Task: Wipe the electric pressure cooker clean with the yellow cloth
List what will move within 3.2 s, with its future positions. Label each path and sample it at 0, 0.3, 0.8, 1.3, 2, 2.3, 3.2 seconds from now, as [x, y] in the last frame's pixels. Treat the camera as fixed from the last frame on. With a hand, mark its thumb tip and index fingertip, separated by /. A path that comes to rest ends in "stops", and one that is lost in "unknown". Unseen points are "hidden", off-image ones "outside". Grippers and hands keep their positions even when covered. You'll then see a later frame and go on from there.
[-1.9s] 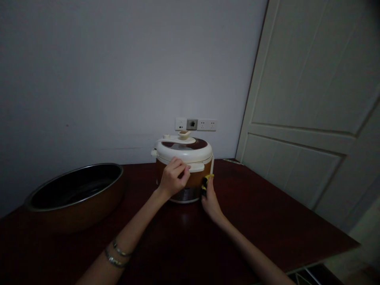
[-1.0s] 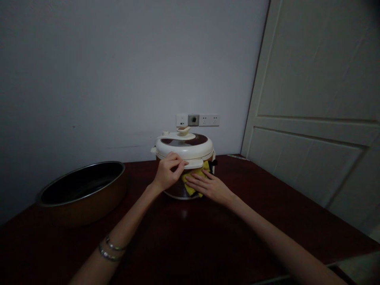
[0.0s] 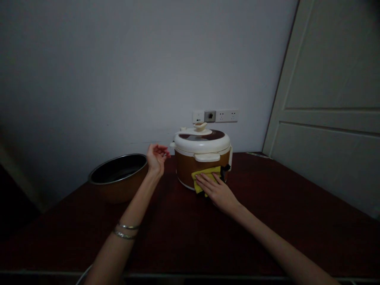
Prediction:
yellow cloth with black trim: [207, 179] [191, 172] [187, 180] [167, 167] [182, 172] [183, 161] [183, 166]
left hand: [157, 145]/[162, 149] [158, 156]/[164, 160] [182, 172]/[187, 173] [163, 159]/[163, 160] [177, 167]/[174, 160] [181, 161]/[175, 153] [183, 165]/[174, 161]
right hand: [211, 189]/[194, 182] [194, 180]/[182, 170] [190, 195]/[180, 177] [220, 192]/[217, 178] unknown

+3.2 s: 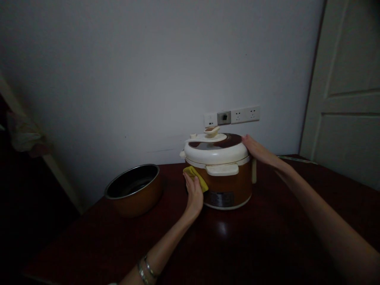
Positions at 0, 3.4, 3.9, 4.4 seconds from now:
right hand: [241, 137]/[241, 133] [240, 146]/[237, 137] stops

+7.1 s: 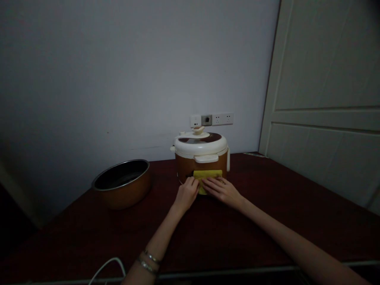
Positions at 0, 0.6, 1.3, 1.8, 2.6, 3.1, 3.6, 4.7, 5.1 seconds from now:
yellow cloth with black trim: [206, 179] [209, 174] [207, 183] [210, 179] [217, 177] [225, 165] [225, 178] [228, 189] [227, 186]
left hand: [198, 187]/[198, 186] [201, 183]/[205, 178] [205, 191]/[207, 188] [207, 186]/[208, 183] [216, 187]/[219, 182] [227, 179]/[230, 171] [219, 189]/[226, 190] [182, 180]/[180, 170] [183, 182]/[182, 172]
right hand: [213, 192]/[203, 188] [214, 184]/[207, 178] [216, 193]/[207, 188] [219, 188]/[210, 182] [229, 185]/[219, 180] [233, 172]/[226, 170] [226, 175]/[227, 173] [225, 188]/[225, 191] [227, 188]/[226, 188]

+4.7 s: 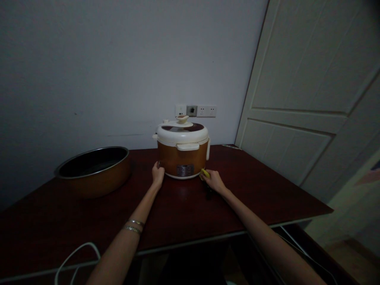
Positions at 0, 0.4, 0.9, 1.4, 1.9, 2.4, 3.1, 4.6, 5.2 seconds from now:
yellow cloth with black trim: [205, 176] [205, 173] [205, 174] [194, 180] [197, 180] [198, 180] [195, 181] [194, 186] [192, 185]
left hand: [163, 169]/[162, 159] [164, 170]/[164, 161] [164, 171]/[162, 160] [163, 171]/[163, 161] [163, 171]/[161, 161] [163, 171]/[160, 161] [163, 170]/[161, 161] [188, 176]/[195, 173] [189, 186]/[185, 184]
right hand: [203, 175]/[203, 177] [204, 175]/[204, 175] [205, 176]/[206, 177] [191, 181]/[194, 178] [193, 179]/[199, 180] [193, 179]/[199, 180] [192, 178]/[198, 180] [198, 180]/[193, 184] [196, 184]/[198, 181]

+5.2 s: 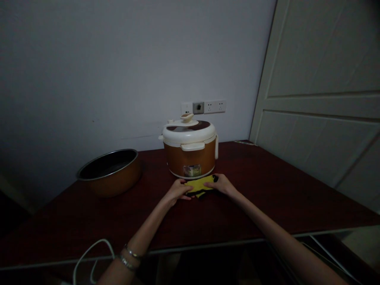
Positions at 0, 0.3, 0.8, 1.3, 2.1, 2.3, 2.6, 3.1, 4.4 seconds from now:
yellow cloth with black trim: [199, 186] [198, 185] [197, 184] [203, 181] [192, 182] [201, 181] [192, 182] [192, 183] [208, 180]
left hand: [196, 187]/[193, 184] [194, 184]/[194, 184] [191, 180]/[193, 184] [195, 180]/[198, 184] [186, 180]/[189, 183] [193, 180]/[195, 185] [185, 179]/[187, 184] [185, 180]/[187, 184] [201, 181]/[200, 192]
right hand: [205, 184]/[206, 181] [202, 182]/[204, 182] [202, 179]/[209, 185] [205, 176]/[210, 179] [200, 179]/[202, 181] [207, 178]/[211, 180] [199, 179]/[201, 180] [200, 179]/[202, 180] [211, 172]/[214, 175]

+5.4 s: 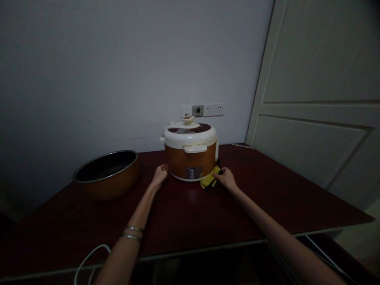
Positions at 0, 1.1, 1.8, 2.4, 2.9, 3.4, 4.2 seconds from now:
yellow cloth with black trim: [211, 177] [170, 179] [157, 142] [182, 175] [190, 192] [195, 191] [195, 125]
left hand: [167, 175]/[169, 163] [151, 173]/[153, 169] [160, 175]/[163, 171] [158, 175]/[161, 171] [156, 160]/[159, 155] [153, 138]/[154, 134] [159, 137]/[162, 135]
right hand: [212, 175]/[216, 171] [166, 183]/[166, 183] [164, 151]/[158, 144] [172, 183]/[168, 178] [203, 198]/[187, 192] [207, 197]/[192, 191] [200, 126]/[191, 125]

